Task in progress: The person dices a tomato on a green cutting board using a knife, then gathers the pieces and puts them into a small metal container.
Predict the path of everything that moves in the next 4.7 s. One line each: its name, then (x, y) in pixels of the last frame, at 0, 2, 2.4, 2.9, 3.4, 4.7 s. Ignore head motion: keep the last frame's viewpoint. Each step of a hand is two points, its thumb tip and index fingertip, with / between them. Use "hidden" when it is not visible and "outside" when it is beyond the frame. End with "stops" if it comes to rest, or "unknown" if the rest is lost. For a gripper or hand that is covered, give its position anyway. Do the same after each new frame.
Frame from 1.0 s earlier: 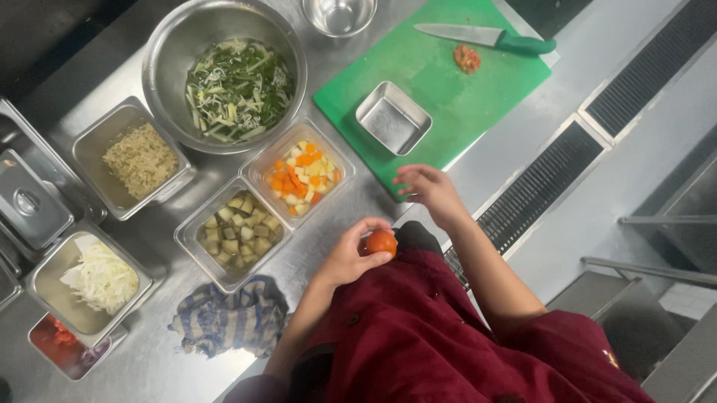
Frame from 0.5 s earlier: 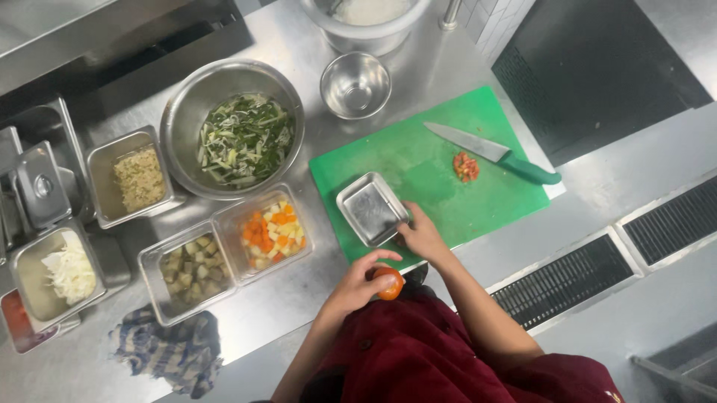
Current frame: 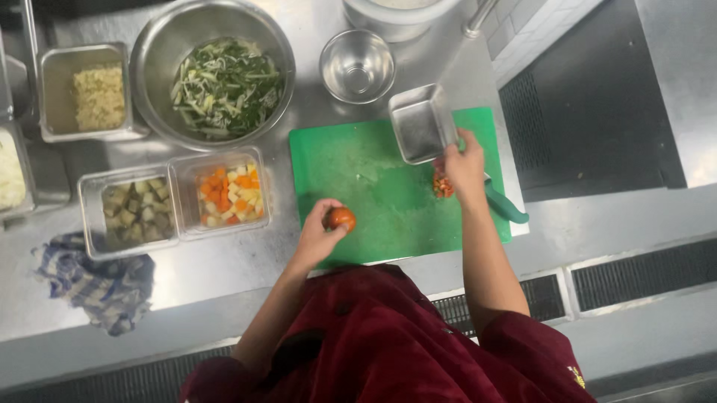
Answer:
small rectangular metal container: (423, 123) (442, 73) stops
green-handled knife: (493, 196) hidden (413, 206) (402, 201) (389, 208) (381, 193)
red tomato: (341, 219) (367, 214) (369, 191) (364, 178) (358, 176) (373, 179)
left hand: (345, 225)/(340, 206) (375, 220)/(369, 199) (372, 192)/(364, 181) (368, 179)/(360, 170) (360, 173)/(356, 166) (374, 180)/(370, 173)

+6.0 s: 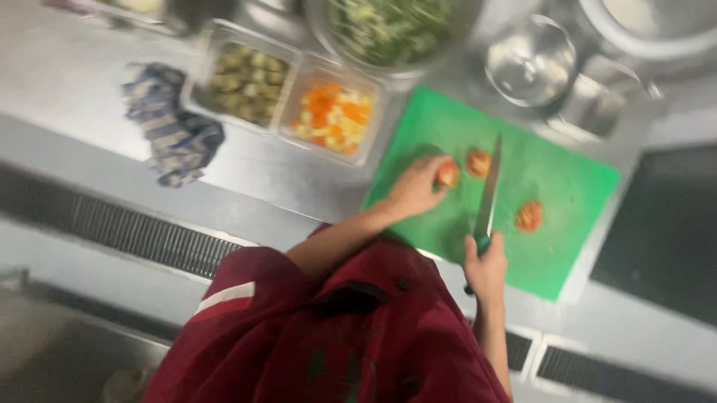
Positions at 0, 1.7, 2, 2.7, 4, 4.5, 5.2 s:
green-handled knife: (485, 215) (505, 222) (508, 213) (458, 228) (447, 216) (446, 215) (450, 211)
red tomato: (478, 165) (478, 165) (478, 165) (478, 165) (448, 179) stops
left hand: (445, 188)/(448, 155) outside outside (416, 185)/(429, 158) (438, 188)/(451, 165) stops
right hand: (471, 238)/(486, 234) (490, 255)/(507, 249) (486, 248)/(503, 241) (440, 261)/(453, 257) (428, 250)/(444, 251) (428, 249)/(443, 251) (433, 247)/(447, 249)

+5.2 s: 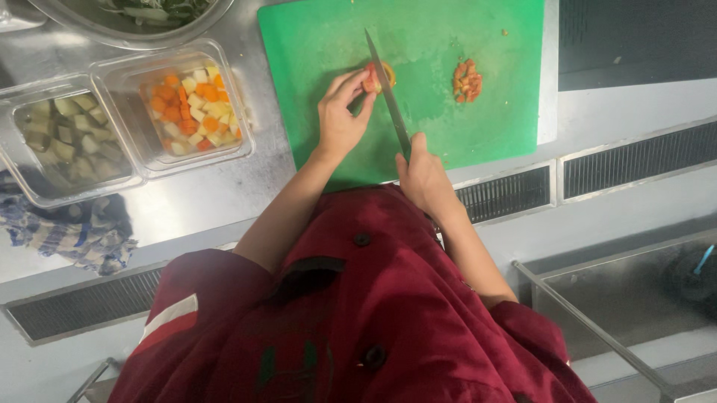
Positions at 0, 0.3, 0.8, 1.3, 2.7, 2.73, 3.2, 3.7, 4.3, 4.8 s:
green-handled knife: (394, 110) (379, 79) (396, 116) (396, 110) (407, 123) (405, 123) (398, 114) (401, 114) (398, 104) (390, 79)
red tomato: (378, 77) (378, 77) (362, 72) (365, 69) (373, 72) (371, 72) (367, 71) (371, 73) (371, 66) (371, 66)
left hand: (373, 92)/(367, 69) (373, 94)/(369, 70) (355, 81)/(353, 60) (354, 72)/(354, 61) (367, 82)/(372, 64) (366, 82)/(371, 65) (360, 81)/(362, 71) (359, 81)/(361, 70) stops
right hand: (399, 156)/(414, 149) (383, 126)/(397, 116) (398, 156)/(412, 144) (398, 154)/(412, 146) (406, 158)/(417, 153) (406, 158)/(417, 152) (401, 154)/(413, 146) (408, 153)/(421, 145) (402, 139)/(416, 127) (391, 111)/(405, 101)

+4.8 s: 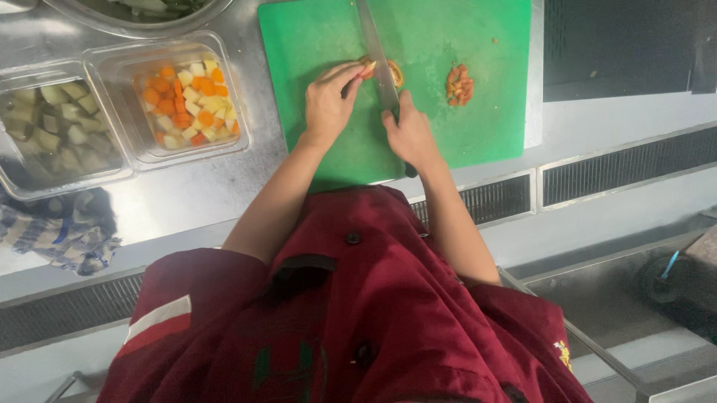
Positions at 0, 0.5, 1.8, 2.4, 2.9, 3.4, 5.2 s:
green-handled knife: (385, 81) (380, 75) (373, 80) (374, 85) (375, 84) (376, 87) (409, 109)
right hand: (387, 112)/(400, 103) (381, 107)/(389, 81) (374, 116)/(386, 101) (373, 124)/(385, 119) (377, 124)/(391, 115) (379, 126)/(394, 118) (407, 144)/(415, 145)

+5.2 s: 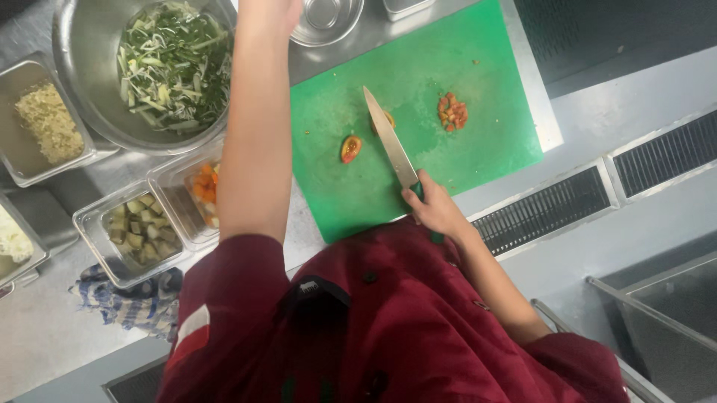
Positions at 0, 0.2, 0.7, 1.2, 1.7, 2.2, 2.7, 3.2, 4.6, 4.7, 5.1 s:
green-handled knife: (399, 159) (412, 150) (439, 133) (445, 109) outside outside outside outside outside outside outside
red tomato: (351, 149) (351, 149) (348, 130) (352, 131) outside outside outside outside outside outside outside
right hand: (403, 191)/(414, 190) (411, 184)/(421, 184) (429, 166)/(433, 164) (437, 144)/(439, 143) (471, 47)/(466, 42) outside outside outside outside outside outside

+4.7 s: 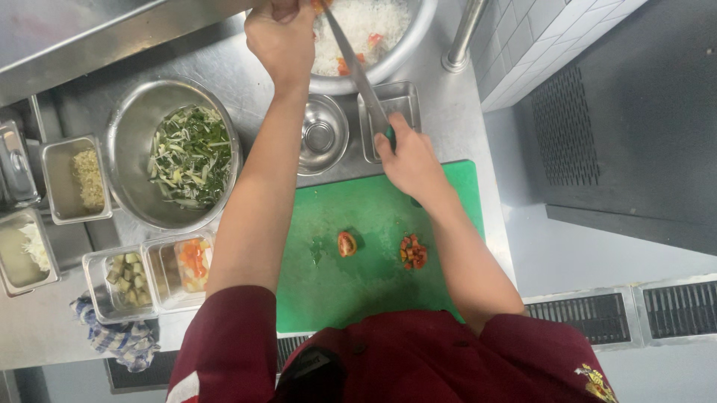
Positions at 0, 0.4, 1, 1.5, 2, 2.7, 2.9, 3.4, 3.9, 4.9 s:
green-handled knife: (369, 96) (366, 96) (369, 105) (377, 98) (375, 103) (372, 254) (331, 298) (314, 322) (311, 316) (309, 297)
red tomato: (320, 4) (318, 2) outside (320, 9) (314, 17) (283, 304) (286, 304) (287, 302) (289, 303) (290, 298)
left hand: outside/(300, 4) (303, 1)/outside outside (307, 11)/(298, 18) (300, 20)/(290, 28) (273, 299)/(268, 295) (279, 305)/(275, 296) (282, 300)/(278, 295) (286, 298)/(281, 293) (294, 304)/(286, 291)
right hand: (378, 137)/(388, 126) (375, 141)/(386, 129) (379, 143)/(390, 132) (386, 142)/(398, 132) (388, 146)/(398, 134) (377, 287)/(378, 288) (350, 332)/(356, 321) (324, 354)/(328, 343) (322, 353)/(328, 343) (320, 333)/(328, 320)

